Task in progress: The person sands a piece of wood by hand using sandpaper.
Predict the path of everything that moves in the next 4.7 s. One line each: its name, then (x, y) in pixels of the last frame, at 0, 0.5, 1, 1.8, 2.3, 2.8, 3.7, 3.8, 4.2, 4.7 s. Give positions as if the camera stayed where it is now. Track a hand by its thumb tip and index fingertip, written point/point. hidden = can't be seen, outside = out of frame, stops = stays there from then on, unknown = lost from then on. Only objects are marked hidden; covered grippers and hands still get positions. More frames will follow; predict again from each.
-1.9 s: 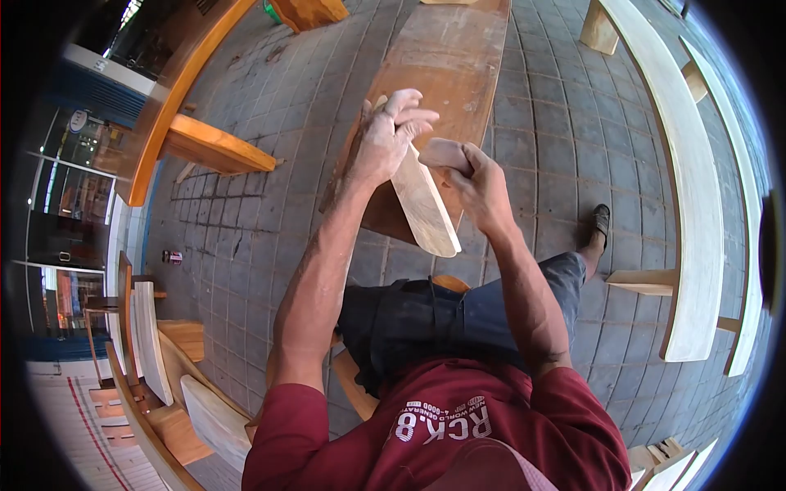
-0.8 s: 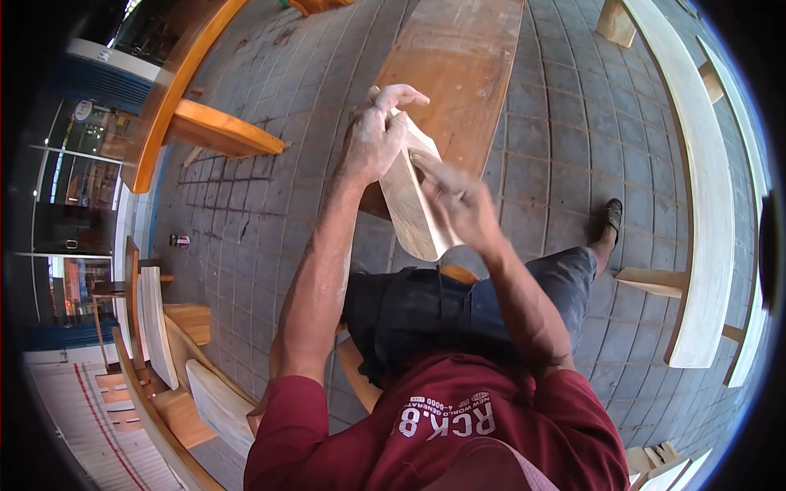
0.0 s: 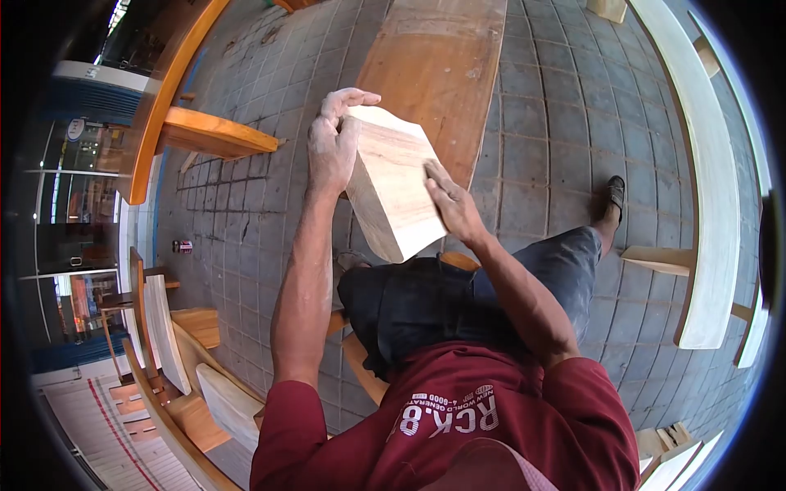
pale shaped wooden board: (389, 179) (396, 178) (387, 169) (393, 180) (397, 183) (407, 172) (414, 167) (419, 165) (393, 172) (388, 181)
folded sandpaper sheet: (434, 169) (408, 208) (428, 184) (374, 90) (371, 84) (399, 95) (433, 128) (430, 124) (438, 156) (440, 164)
left hand: (350, 118)/(363, 91) (351, 117)/(362, 90) (352, 113)/(335, 77) (356, 109)/(331, 74) (360, 110)/(336, 75) (378, 98)/(352, 63) (389, 90)/(371, 63) (396, 86)/(379, 60) (350, 112)/(341, 86) (337, 125)/(335, 100)
right hand: (426, 186)/(421, 167) (425, 244)/(414, 211) (422, 208)/(416, 185) (376, 95)/(364, 89) (371, 90)/(358, 87) (408, 107)/(395, 96) (431, 135)/(427, 130) (431, 135)/(421, 124) (434, 174)/(424, 157) (436, 185)/(428, 165)

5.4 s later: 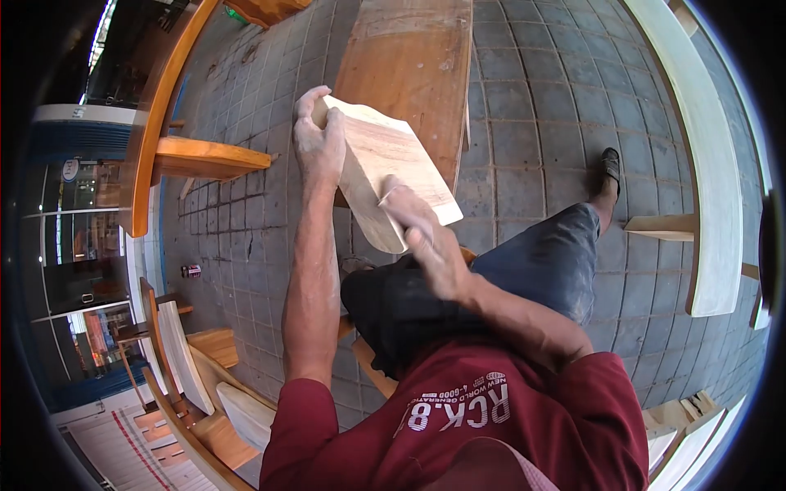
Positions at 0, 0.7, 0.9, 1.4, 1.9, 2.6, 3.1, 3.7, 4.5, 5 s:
pale shaped wooden board: (387, 166) (415, 152) (420, 139) (427, 130) (428, 126) (434, 118) (421, 119) (419, 116) (414, 112) (410, 112)
folded sandpaper sheet: (391, 190) (475, 164) (492, 128) (504, 122) (500, 100) (509, 111) (487, 73) (490, 105) (471, 116) (434, 91)
left hand: (332, 111)/(328, 91) (378, 80)/(390, 72) (403, 89)/(406, 88) (420, 90)/(407, 103) (421, 87)/(408, 97) (420, 74)/(403, 83) (411, 62)/(391, 83) (404, 60)/(383, 82) (416, 40)/(396, 55) (421, 42)/(398, 54)
right hand: (412, 232)/(393, 203) (475, 189)/(476, 146) (496, 151)/(491, 115) (493, 145)/(497, 112) (521, 117)/(491, 94) (504, 132)/(500, 101) (471, 115)/(476, 81) (466, 128)/(475, 103) (444, 139)/(449, 118) (413, 124)/(420, 98)

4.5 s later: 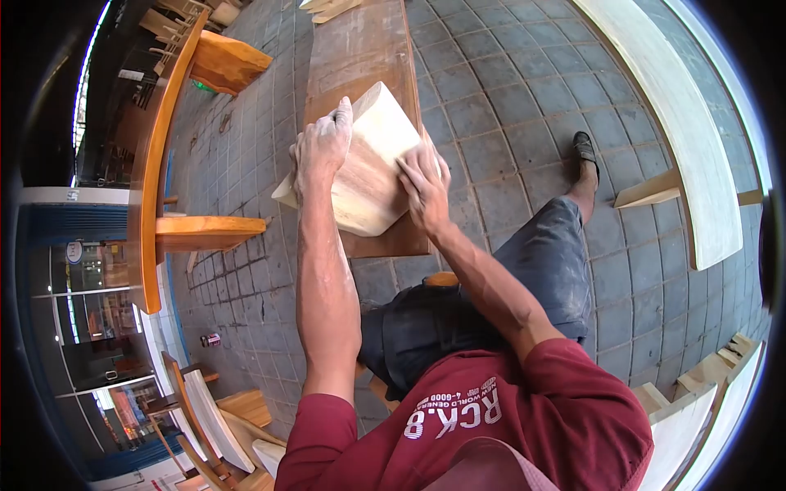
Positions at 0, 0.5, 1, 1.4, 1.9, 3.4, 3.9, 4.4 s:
pale shaped wooden board: (364, 163) (360, 164) (367, 184) (366, 210) (369, 214) (367, 219) (378, 218) (382, 208)
folded sandpaper sheet: (420, 150) (375, 140) (433, 180) (389, 166) (427, 176) (375, 159) (354, 171) (349, 183)
left hand: (345, 99)/(337, 114) (349, 100)/(339, 113) (346, 127)/(319, 128) (338, 153)/(313, 155) (320, 149)/(320, 153) (321, 151)/(325, 153) (320, 146)/(326, 149) (323, 143)/(331, 149)
right hand: (401, 179)/(400, 158) (365, 175)/(365, 149) (424, 196)/(425, 179) (379, 186)/(378, 165) (422, 179)/(419, 170) (380, 179)/(370, 165) (366, 202)/(354, 184) (358, 215)/(347, 195)

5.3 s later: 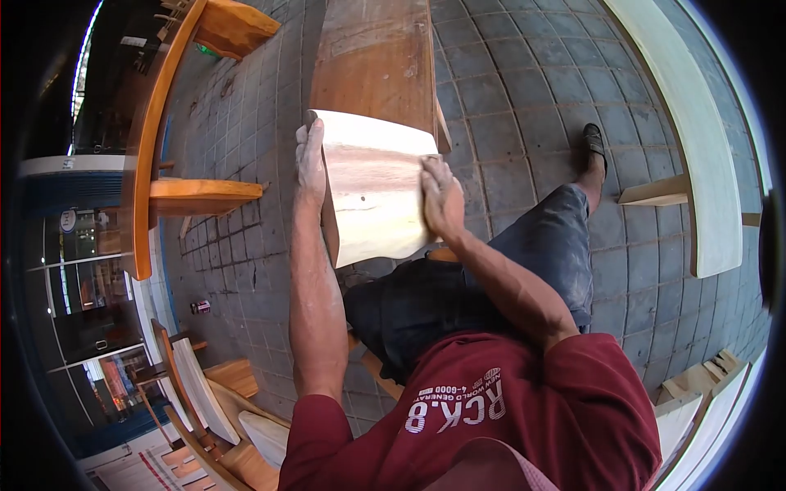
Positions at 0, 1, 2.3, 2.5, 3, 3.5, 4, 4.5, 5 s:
folded sandpaper sheet: (431, 163) (421, 175) (436, 167) (434, 159) (421, 170) (437, 175) (413, 170) (436, 171) (422, 168)
left hand: (317, 121)/(327, 126) (328, 132)/(312, 129) (347, 120)/(327, 114) (347, 120)/(326, 114) (359, 114)/(333, 109) (357, 115)/(333, 112) (352, 115)/(334, 111) (359, 113)/(336, 110) (355, 118)/(329, 111)
right hand: (425, 177)/(420, 164) (413, 190)/(407, 177) (440, 164)/(430, 159) (435, 168)/(426, 160) (428, 180)/(416, 170) (437, 183)/(427, 171) (427, 176)/(415, 163) (436, 173)/(429, 166) (428, 180)/(418, 168)

